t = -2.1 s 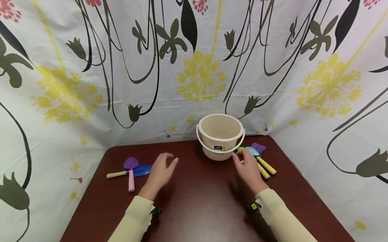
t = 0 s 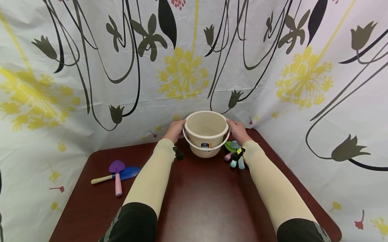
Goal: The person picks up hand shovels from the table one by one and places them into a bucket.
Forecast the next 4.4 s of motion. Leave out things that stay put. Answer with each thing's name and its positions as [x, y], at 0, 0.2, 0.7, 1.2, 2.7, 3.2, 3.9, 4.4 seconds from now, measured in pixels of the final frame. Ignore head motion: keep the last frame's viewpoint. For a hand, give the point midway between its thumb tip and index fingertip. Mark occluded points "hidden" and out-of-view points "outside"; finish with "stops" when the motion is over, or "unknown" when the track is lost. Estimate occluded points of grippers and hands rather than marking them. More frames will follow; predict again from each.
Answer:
cream plastic bucket: [206, 134] [206, 134] [204, 136] [197, 141] [178, 159] stops
left hand: [191, 120] [190, 121] [188, 124] [179, 130] [159, 150] [158, 150] [156, 151] [138, 154]
right hand: [230, 121] [229, 122] [228, 123] [220, 127] [202, 142] stops

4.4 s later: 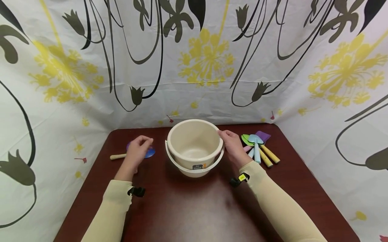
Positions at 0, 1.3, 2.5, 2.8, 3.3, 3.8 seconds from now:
purple shovel with pink handle: [129, 146] [135, 155] [129, 150] [127, 147] [126, 143] [126, 140]
left hand: [156, 140] [140, 165] [128, 157] [123, 152] [121, 143] [120, 136]

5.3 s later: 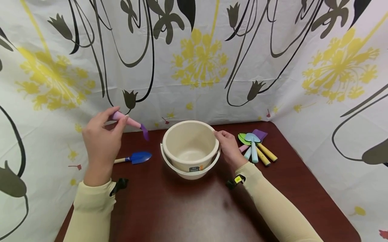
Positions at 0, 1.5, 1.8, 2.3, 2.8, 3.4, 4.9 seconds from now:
purple shovel with pink handle: [135, 124] [168, 120] [173, 122] [183, 132] [190, 139] [193, 143] [197, 148]
left hand: [128, 111] [169, 101] [178, 104] [194, 113] [201, 124] [204, 129] [203, 136]

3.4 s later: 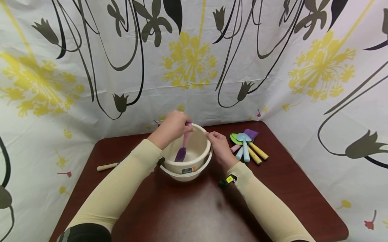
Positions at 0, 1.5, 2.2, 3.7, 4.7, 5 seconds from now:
purple shovel with pink handle: [185, 144] [189, 149] stops
left hand: [195, 130] [194, 137] [196, 136] [187, 124] [127, 143] [118, 153]

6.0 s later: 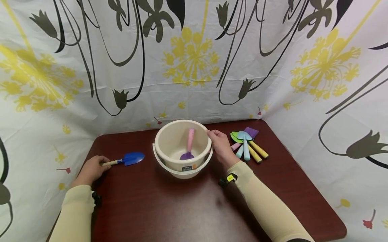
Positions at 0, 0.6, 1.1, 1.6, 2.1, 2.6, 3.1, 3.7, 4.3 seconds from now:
blue shovel with wooden handle: [121, 161] [122, 160] [123, 156] [125, 154] [128, 150] [126, 148] [124, 147] [129, 140] [138, 137]
left hand: [112, 164] [113, 165] [114, 159] [114, 153] [115, 146] [115, 139] [116, 134] [120, 124] [127, 116]

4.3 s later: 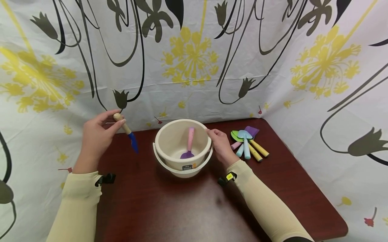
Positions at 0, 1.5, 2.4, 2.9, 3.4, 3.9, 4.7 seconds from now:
blue shovel with wooden handle: [129, 132] [167, 123] [182, 141] [184, 150] [193, 149] [196, 151] [197, 151]
left hand: [127, 115] [174, 106] [197, 130] [203, 142] [205, 150] stops

